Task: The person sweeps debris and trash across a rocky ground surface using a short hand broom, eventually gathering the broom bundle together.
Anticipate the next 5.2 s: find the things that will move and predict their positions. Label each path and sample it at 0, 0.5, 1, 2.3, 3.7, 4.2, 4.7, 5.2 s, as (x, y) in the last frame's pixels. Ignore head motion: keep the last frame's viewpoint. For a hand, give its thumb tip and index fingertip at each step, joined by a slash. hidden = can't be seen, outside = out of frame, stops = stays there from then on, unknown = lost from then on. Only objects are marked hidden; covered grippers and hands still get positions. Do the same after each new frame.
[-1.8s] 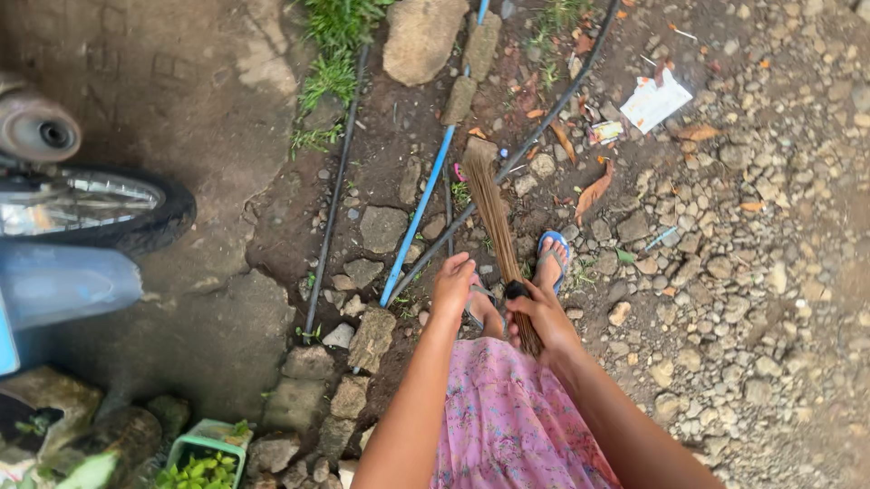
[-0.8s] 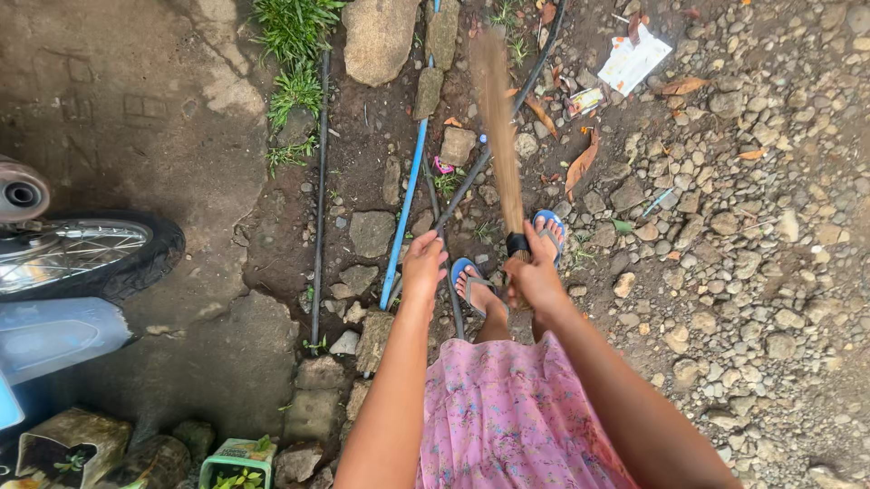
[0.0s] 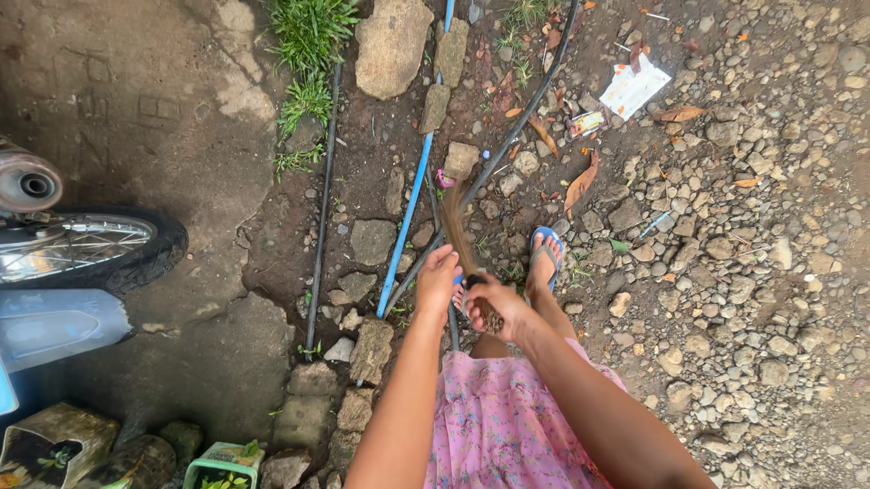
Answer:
short stick hand broom: (461, 244) (458, 240) (459, 209) (524, 129) (521, 77) (526, 77) (528, 70) (526, 191)
small square tan stone: (461, 160) (461, 160) (461, 160) (461, 160) (455, 165) (435, 151) (411, 136) (404, 135)
left hand: (453, 255)/(451, 248) (449, 251)/(447, 245) (443, 251)/(440, 245) (439, 228)/(434, 226) (472, 155)/(467, 146) (468, 170)/(466, 161) (418, 161)/(394, 176) (452, 197)/(438, 197)
right hand: (472, 297)/(480, 276) (474, 291)/(481, 262) (466, 280)/(479, 246) (526, 224)/(531, 213) (522, 145)/(527, 145) (525, 144)/(529, 146) (531, 144)/(535, 145) (589, 254)/(586, 241)

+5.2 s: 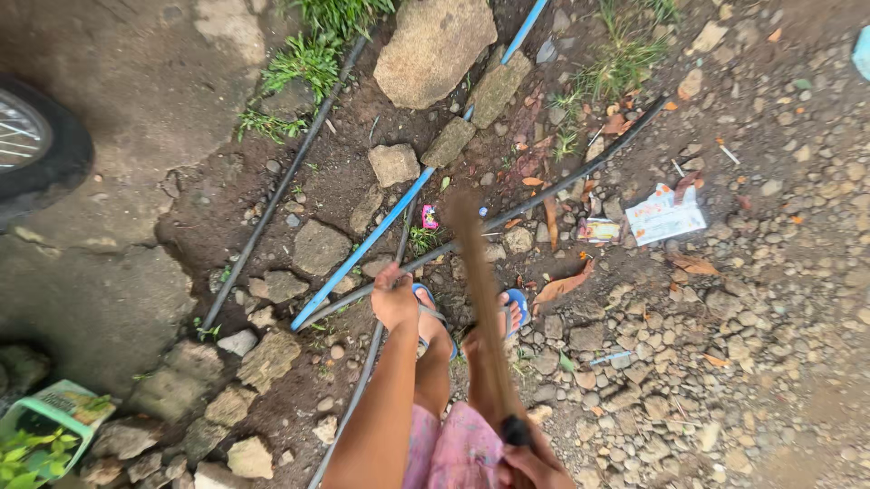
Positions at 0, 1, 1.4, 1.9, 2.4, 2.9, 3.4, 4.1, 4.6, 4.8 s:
short stick hand broom: (485, 319) (526, 295) (544, 293) (614, 265) (623, 211) (655, 213) (597, 233) (639, 236) (724, 277) (620, 370)
small pink wrapper: (430, 217) (446, 213) (463, 206) (651, 103) (656, 109) (662, 117) (673, 128) hidden hidden hidden
left hand: (409, 275)/(395, 265) (424, 288)/(427, 295) (438, 282)/(439, 288) (448, 282)/(451, 272) (505, 253)/(505, 246) (547, 220)/(538, 212) (511, 202)/(502, 192) (484, 226)/(480, 213) (481, 237)/(478, 236) (494, 251)/(493, 241)
right hand: (508, 443)/(517, 410) (535, 374)/(538, 340) (561, 366)/(556, 335) (607, 327)/(612, 295) (582, 297)/(617, 264) (601, 306)/(638, 269) (620, 293)/(618, 283) (604, 332)/(629, 300) (647, 380)/(697, 344) (614, 431)/(619, 397)

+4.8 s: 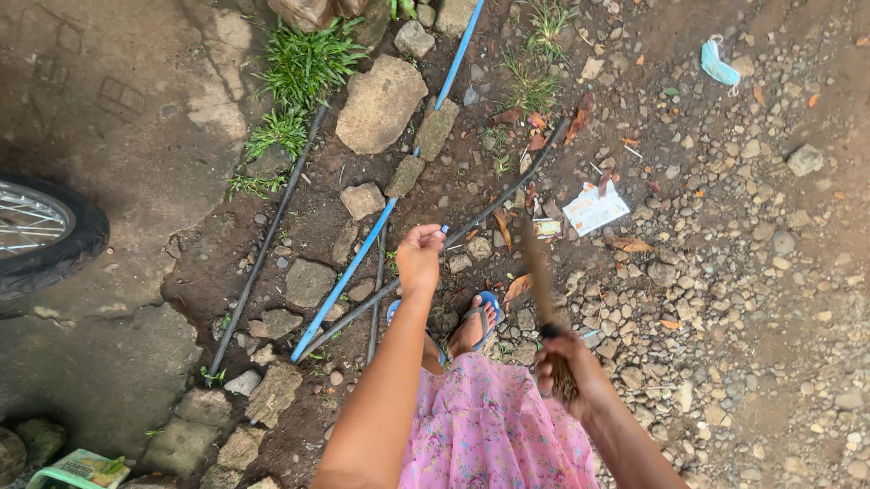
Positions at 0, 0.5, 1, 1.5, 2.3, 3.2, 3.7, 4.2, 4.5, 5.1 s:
short stick hand broom: (544, 302) (502, 306) (530, 304) (524, 356) (619, 331) (638, 280) (621, 203) (592, 275) (637, 275) (582, 346)
small yellow and white wrapper: (546, 228) (546, 228) (561, 220) (558, 214) (558, 214) (558, 214) (629, 158) (716, 90) (700, 93) (700, 93)
narrow brown dry leaf: (503, 228) (503, 228) (622, 176) (609, 178) stops
left hand: (439, 235)/(438, 228) (442, 244)/(441, 237) (457, 249)/(457, 242) (488, 248)/(486, 253) (549, 254)/(544, 259) (573, 194)/(574, 199) (566, 207)/(566, 211) (589, 222)/(588, 225) (594, 236)/(593, 238) (596, 297)/(592, 299)
right hand: (544, 343)/(550, 325) (521, 361)/(520, 350) (551, 351)/(553, 325) (561, 384)/(551, 372) (611, 398)/(623, 377) (597, 314)/(582, 313) (553, 246)/(544, 252) (558, 277)/(557, 280) (545, 284)/(570, 292) (547, 348)/(545, 348)

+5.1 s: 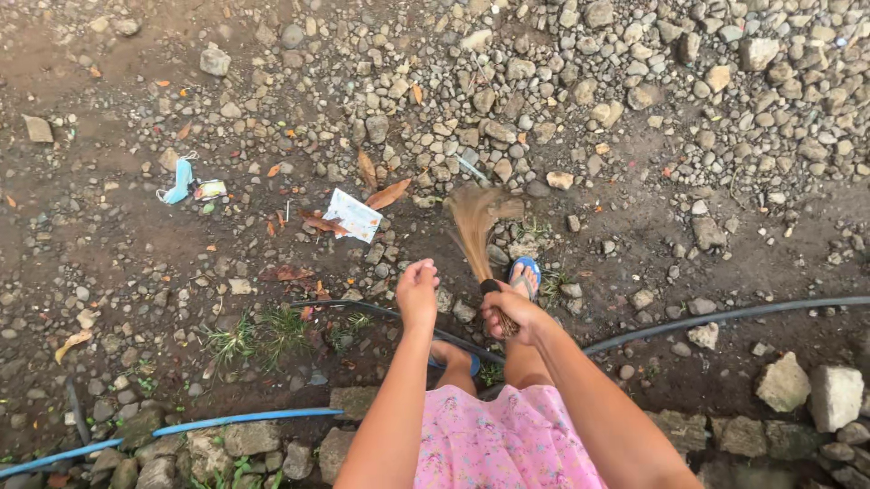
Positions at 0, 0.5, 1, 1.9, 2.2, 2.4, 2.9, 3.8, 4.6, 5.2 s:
short stick hand broom: (477, 258) (649, 257) (689, 215) (583, 152) (455, 184) (405, 161) (430, 175) (422, 190) (397, 148) (386, 178)
large orange-brown dry leaf: (387, 194) (387, 194) (387, 194) (387, 194) (387, 194) (387, 194) (387, 194) (384, 172) (328, 169) (304, 151)
brown oval dry leaf: (367, 168) (367, 168) (367, 168) (367, 168) (367, 168) (367, 168) (367, 168) (367, 168) (264, 198) (267, 196)
thin pale blue plastic strip: (472, 168) (472, 168) (472, 168) (472, 168) (472, 168) (424, 88) stops
left hand: (427, 265)/(431, 262) (481, 228)/(484, 227) (525, 198)/(526, 198) (460, 184)/(461, 185) (409, 162)/(413, 160) (392, 166)/(395, 166) (397, 168)/(400, 167) (388, 166)/(392, 165) (336, 156)/(340, 154) (323, 167)/(328, 165)
right hand: (495, 297)/(496, 288) (617, 292)/(619, 291) (657, 250)/(664, 243) (606, 224)/(606, 203) (461, 230)/(465, 223) (457, 243)/(456, 213) (464, 243)/(469, 228) (426, 242)/(432, 216) (402, 199)/(403, 174) (419, 224)/(422, 201)

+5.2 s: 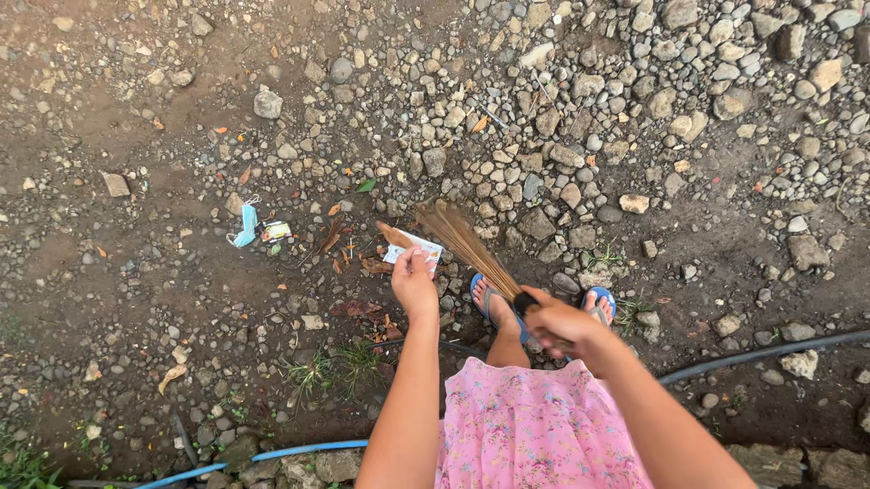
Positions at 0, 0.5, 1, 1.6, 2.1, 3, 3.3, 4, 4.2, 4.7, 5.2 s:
short stick hand broom: (487, 269) (414, 311) (476, 230) (566, 214) (653, 224) (793, 232) (818, 242) outside outside outside outside
large orange-brown dry leaf: (396, 236) (322, 276) (239, 285) stops
left hand: (417, 252)/(420, 248) (421, 252)/(421, 245) (491, 235)/(489, 243) (554, 222)/(546, 235) (624, 229)/(615, 242) (740, 241)/(724, 250) (758, 250)/(741, 256) (820, 267)/(793, 266) (825, 263)/(800, 264) (845, 265)/(818, 264) outside
right hand: (530, 327)/(524, 288) (486, 372)/(469, 332) (523, 316)/(505, 267) (572, 331)/(569, 271) (667, 377)/(656, 281) (788, 388)/(814, 305) (822, 390)/(829, 314) outside outside outside outside

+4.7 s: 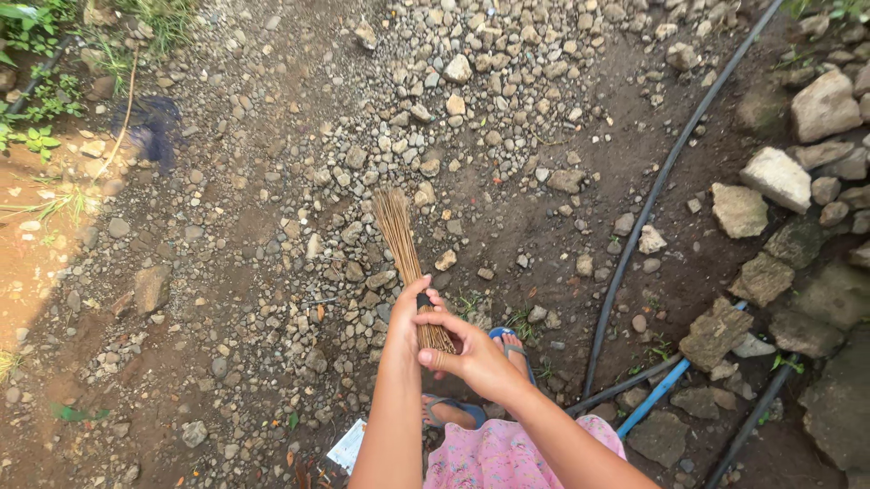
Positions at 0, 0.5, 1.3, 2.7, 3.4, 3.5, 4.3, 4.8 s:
short stick hand broom: (411, 272) (431, 259) (409, 256) (377, 276) (330, 316) (319, 324) (283, 335) (275, 340)
left hand: (426, 276)/(424, 283) (441, 257)/(441, 266) (421, 257)/(420, 267) (398, 260)/(399, 268) (360, 286)/(365, 295) (353, 291)/(358, 303) (330, 304)/(335, 315) (323, 306)/(329, 317)
right hand: (421, 355)/(414, 323) (448, 361)/(443, 306) (436, 363)/(424, 320) (424, 425)/(387, 336) (386, 464)/(348, 380) (378, 456)/(343, 384) (360, 441)/(332, 389) (361, 460)/(324, 396)

